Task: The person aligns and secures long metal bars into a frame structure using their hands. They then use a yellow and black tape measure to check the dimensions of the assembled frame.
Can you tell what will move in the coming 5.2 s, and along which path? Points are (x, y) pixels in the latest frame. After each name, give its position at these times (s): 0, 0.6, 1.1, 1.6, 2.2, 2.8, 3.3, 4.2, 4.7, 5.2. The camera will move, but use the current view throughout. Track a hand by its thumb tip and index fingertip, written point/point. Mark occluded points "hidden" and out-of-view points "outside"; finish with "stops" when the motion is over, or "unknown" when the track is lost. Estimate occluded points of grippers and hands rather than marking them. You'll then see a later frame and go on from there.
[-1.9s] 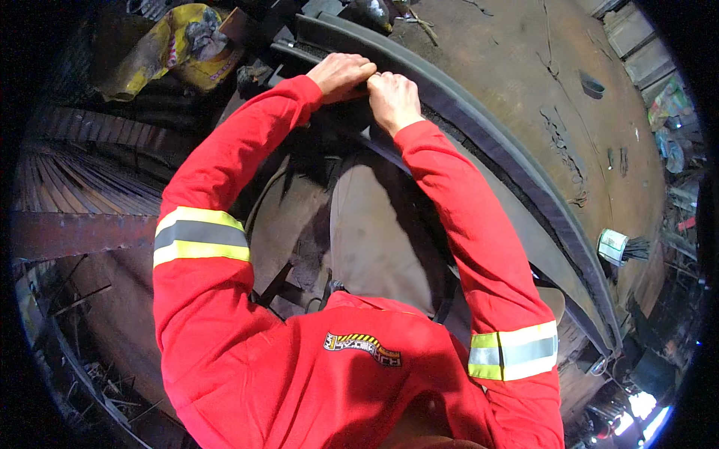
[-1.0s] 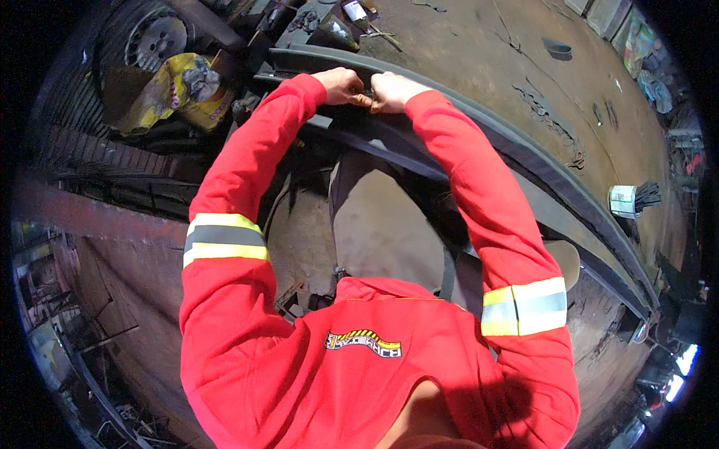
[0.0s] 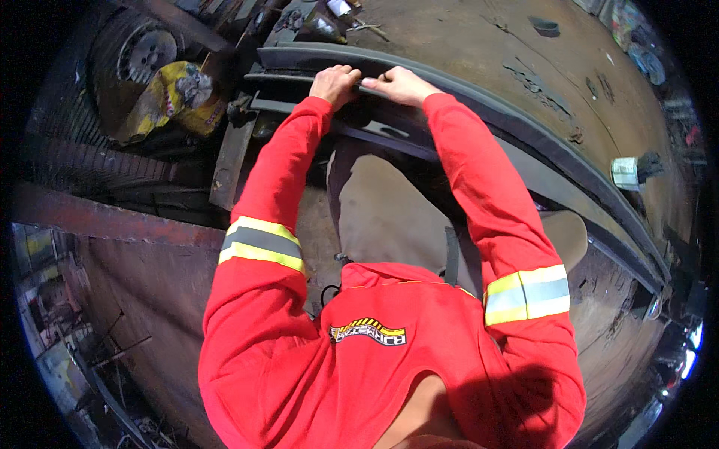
long dark rubber-edged metal bar: (483, 135) (487, 140) (469, 136) (477, 131) (494, 145) (484, 145) (487, 141) (500, 152) (508, 157) (517, 161)
left hand: (357, 94)/(354, 80) (380, 101)/(368, 93) (380, 101)/(382, 87) (381, 91)/(383, 82) (410, 111)/(404, 99) (410, 108)/(412, 93) (441, 115)/(425, 102) (432, 115)/(436, 103) (430, 114)/(433, 101) (459, 127)/(445, 113)
right hand: (363, 87)/(381, 91) (391, 101)/(386, 93) (393, 97)/(394, 96) (391, 101)/(401, 90) (418, 109)/(419, 98) (421, 105)/(422, 102) (451, 124)/(455, 114) (450, 114)/(450, 111) (437, 121)/(451, 116) (470, 133)/(470, 119)

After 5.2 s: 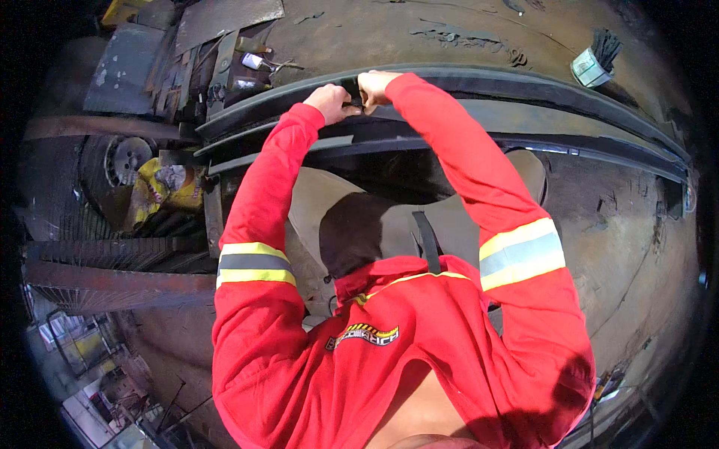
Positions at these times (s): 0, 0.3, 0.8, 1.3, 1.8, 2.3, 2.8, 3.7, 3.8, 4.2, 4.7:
long dark rubber-edged metal bar: (433, 110) (430, 112) (434, 110) (426, 109) (451, 108) (448, 108) (449, 108) (469, 106) (474, 105) (473, 109) (483, 107)
left hand: (357, 112)/(342, 108) (352, 117)/(346, 105) (358, 111)/(354, 95) (385, 101)/(368, 100) (383, 110)/(373, 99) (383, 108)/(379, 92) (412, 103)/(397, 97) (406, 108)/(404, 88) (409, 108)/(405, 88) (436, 102)/(422, 99) (431, 107)/(421, 101)
right hand: (370, 111)/(368, 100) (361, 110)/(357, 105) (363, 109)/(366, 97) (395, 108)/(399, 98) (397, 104)/(395, 99) (388, 101)/(391, 96) (426, 106)/(425, 99) (412, 103)/(413, 96) (410, 104)/(414, 92) (450, 109)/(449, 101) (439, 102)/(439, 99)

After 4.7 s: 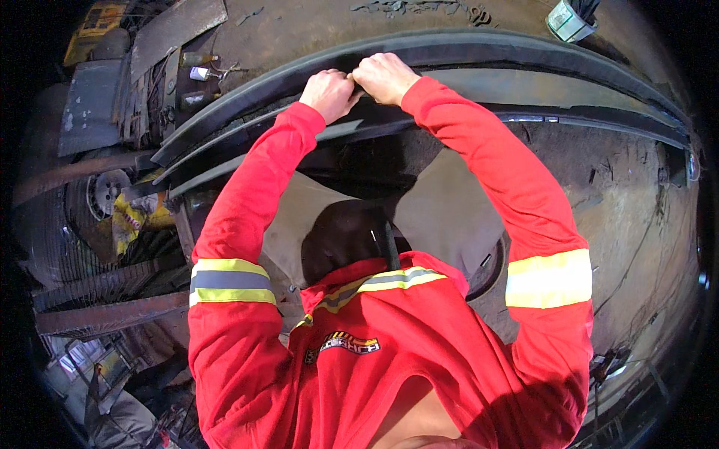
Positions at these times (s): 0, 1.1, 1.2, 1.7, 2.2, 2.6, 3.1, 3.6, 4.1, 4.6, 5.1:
long dark rubber-edged metal bar: (421, 81) (422, 84) (423, 83) (445, 81) (438, 83) (430, 79) (441, 83) (450, 82) (465, 80) (453, 86) (468, 82)
left hand: (358, 93)/(345, 88) (384, 86)/(364, 83) (382, 87)/(364, 81) (380, 90)/(371, 73) (393, 86)/(380, 72) (422, 81)/(396, 78) (416, 84)/(406, 72) (409, 78)/(399, 65) (438, 77)/(427, 72) (421, 88)/(418, 75) (431, 81)/(423, 64)
right hand: (365, 85)/(365, 81) (397, 85)/(397, 75) (397, 81)/(390, 73) (389, 80)/(388, 77) (421, 79)/(423, 72) (427, 84)/(434, 77) (427, 82)/(428, 81) (420, 85)/(428, 73) (445, 78)/(447, 64) (439, 73)/(438, 73) (440, 76)/(437, 65)

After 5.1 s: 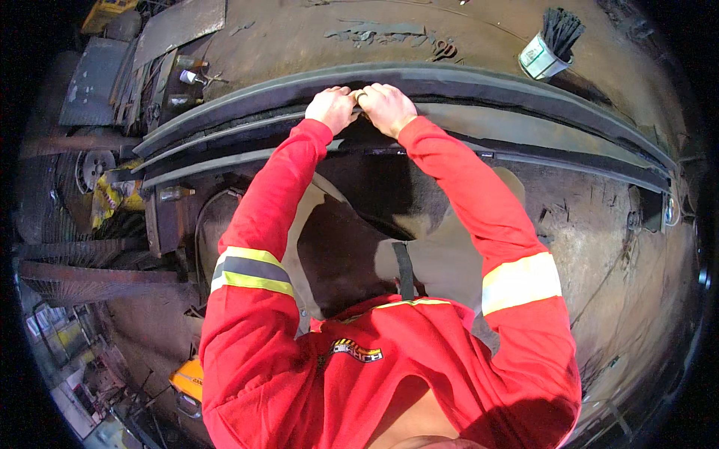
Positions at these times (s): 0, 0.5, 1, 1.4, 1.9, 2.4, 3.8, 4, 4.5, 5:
long dark rubber-edged metal bar: (393, 114) (392, 111) (386, 111) (385, 112) (388, 109) (410, 107) (422, 110) (431, 106) (435, 115) (434, 118)
left hand: (359, 113)/(354, 97) (381, 108)/(359, 107) (385, 113)/(364, 109) (381, 116)/(369, 103) (376, 111)/(369, 96) (416, 106)/(395, 102) (409, 102)/(410, 99) (428, 113)/(419, 97) (431, 116)/(414, 107) (415, 113)/(416, 98)
right hand: (363, 109)/(362, 98) (397, 114)/(402, 104) (398, 106)/(397, 103) (394, 106)/(392, 100) (387, 114)/(395, 101) (422, 107)/(422, 100) (426, 105)/(422, 99) (449, 113)/(454, 103) (438, 107)/(436, 98) (431, 108)/(428, 104)

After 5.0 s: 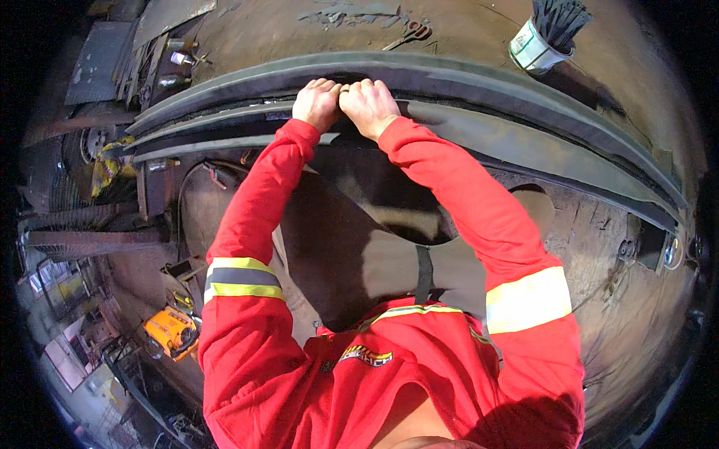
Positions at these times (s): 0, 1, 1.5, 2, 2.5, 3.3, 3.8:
long dark rubber-edged metal bar: (359, 110) (380, 105) (381, 105) (411, 103) (411, 104) (436, 105) (440, 106)
left hand: (341, 104)/(342, 88) (381, 110)/(355, 97) (379, 102)/(371, 85) (416, 103)/(394, 96) (407, 105)/(402, 89) (444, 109)/(425, 97) (438, 110)/(424, 94)
right hand: (353, 100)/(352, 95) (393, 103)/(393, 90) (387, 96)/(385, 91) (427, 109)/(425, 99) (423, 98)/(423, 95) (454, 111)/(455, 104) (449, 104)/(448, 94)

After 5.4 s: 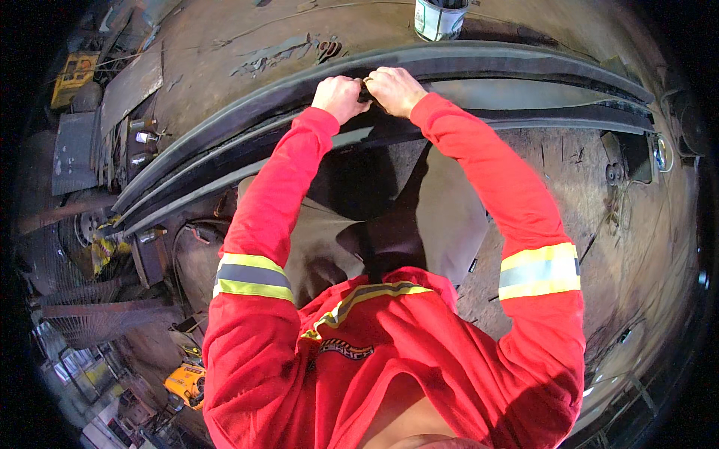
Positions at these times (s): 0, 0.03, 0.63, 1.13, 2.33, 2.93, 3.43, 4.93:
long dark rubber-edged metal bar: (367, 99) (367, 99) (341, 106) (350, 102) (396, 94) (427, 87) (411, 96) (440, 93)
left hand: (367, 102)/(355, 91) (367, 102)/(355, 91) (327, 114)/(315, 104) (336, 112)/(321, 103) (386, 97)/(385, 83) (426, 89)/(414, 81) (408, 103)/(398, 89) (441, 93)/(424, 84)
right hand: (374, 91)/(373, 89) (374, 91)/(372, 89) (347, 105)/(351, 97) (354, 106)/(359, 94) (405, 86)/(402, 79) (446, 89)/(449, 83) (421, 90)/(422, 91) (446, 82)/(443, 80)

